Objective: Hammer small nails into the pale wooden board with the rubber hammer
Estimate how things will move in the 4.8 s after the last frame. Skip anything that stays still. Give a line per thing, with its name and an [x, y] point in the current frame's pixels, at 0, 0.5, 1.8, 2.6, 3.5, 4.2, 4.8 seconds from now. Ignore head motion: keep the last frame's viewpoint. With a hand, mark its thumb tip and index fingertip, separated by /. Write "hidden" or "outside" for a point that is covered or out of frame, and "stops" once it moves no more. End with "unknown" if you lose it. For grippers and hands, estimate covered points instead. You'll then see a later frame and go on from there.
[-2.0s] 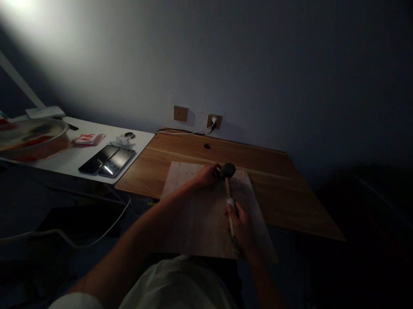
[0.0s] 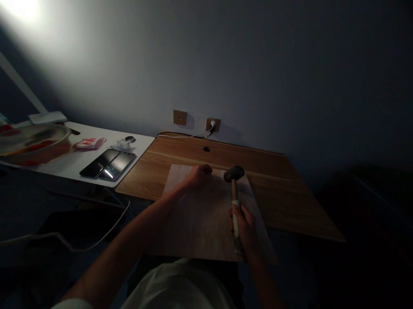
rubber mallet with wooden handle: [236, 204] [233, 204] [237, 200] [226, 201] [218, 197] [217, 198] [232, 197]
left hand: [207, 174]/[211, 172] [208, 179]/[212, 178] [214, 187]/[219, 189] [199, 177]/[205, 176] [199, 178]/[207, 170] [199, 178]/[205, 170] [212, 192]/[215, 189]
right hand: [232, 203]/[231, 213] [230, 204]/[229, 213] [234, 201]/[234, 211] [222, 202]/[223, 211] [213, 199]/[216, 207] [213, 201]/[215, 209] [228, 199]/[229, 208]

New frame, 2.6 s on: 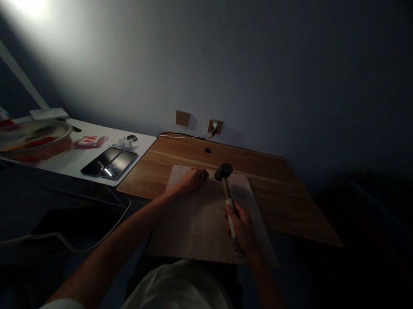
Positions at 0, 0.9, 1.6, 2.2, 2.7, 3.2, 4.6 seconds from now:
rubber mallet with wooden handle: [229, 203] [221, 199] [220, 200] [235, 198] [239, 203] [221, 201] [212, 198]
left hand: [201, 178]/[207, 177] [202, 179]/[209, 171] [201, 179]/[207, 171] [214, 193]/[217, 190] [214, 187]/[217, 188] [196, 177]/[201, 177] [196, 178]/[201, 169]
right hand: [226, 203]/[226, 213] [217, 200]/[218, 209] [216, 202]/[218, 210] [232, 201]/[232, 210] [236, 204]/[236, 215] [217, 204]/[218, 212] [208, 201]/[211, 209]

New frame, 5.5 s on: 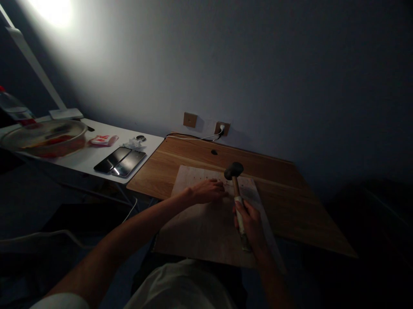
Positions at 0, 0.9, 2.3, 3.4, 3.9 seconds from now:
rubber mallet with wooden handle: [238, 200] [230, 201] [225, 198] [217, 199] [206, 196]
left hand: [219, 195]/[224, 197] [197, 177]/[200, 176] [205, 182]/[207, 174] [190, 177]/[195, 177] [190, 178]/[195, 168]
right hand: [235, 201]/[235, 211] [227, 203]/[227, 211] [221, 199]/[222, 209] [213, 200]/[214, 209] [202, 198]/[204, 206]

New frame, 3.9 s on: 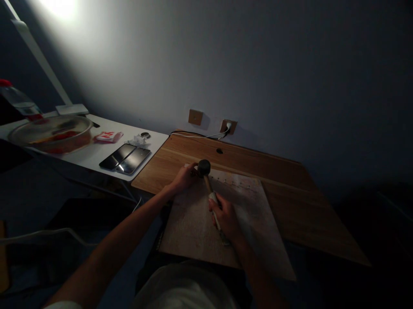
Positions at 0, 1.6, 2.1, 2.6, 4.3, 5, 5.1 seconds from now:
rubber mallet with wooden handle: [212, 197] [309, 220] stops
pale wooden board: [223, 215] [223, 216] [260, 219] [295, 218] [299, 222] stops
left hand: [196, 177]/[201, 167] [194, 199]/[195, 192] [227, 202]/[225, 196] [265, 206]/[262, 198] stops
right hand: [209, 199]/[211, 207] [273, 237]/[275, 224] unknown

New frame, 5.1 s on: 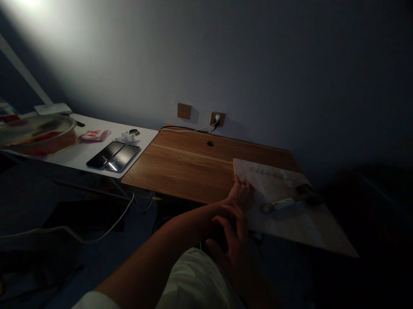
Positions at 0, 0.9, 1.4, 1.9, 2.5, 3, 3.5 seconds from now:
right hand: [207, 240]/[212, 220] [229, 226]/[230, 214] [226, 231]/[226, 218] [231, 218]/[232, 211] [202, 236]/[205, 220] [199, 238]/[201, 219] [198, 230]/[200, 213]

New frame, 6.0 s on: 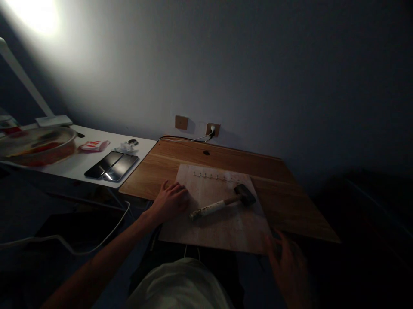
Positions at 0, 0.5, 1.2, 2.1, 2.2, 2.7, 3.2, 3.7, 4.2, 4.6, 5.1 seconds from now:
pale wooden board: [215, 207] [204, 209] stops
left hand: [185, 202]/[188, 193] [173, 199]/[175, 194] [180, 174]/[182, 173] [184, 169]/[185, 168] [185, 170]/[187, 169] [185, 174]/[190, 175] [186, 174]/[191, 175] [191, 173]/[189, 174] [192, 174]/[196, 176] [193, 175]/[197, 179] [194, 174]/[198, 176]
right hand: [268, 241]/[271, 233] [262, 242]/[263, 237] [236, 180]/[235, 181] [228, 176]/[227, 176] [227, 177]/[226, 177] [222, 177]/[219, 178] [221, 178]/[218, 180] [217, 175]/[213, 175] [213, 177]/[212, 179] [214, 178]/[209, 179] [206, 176]/[202, 176]

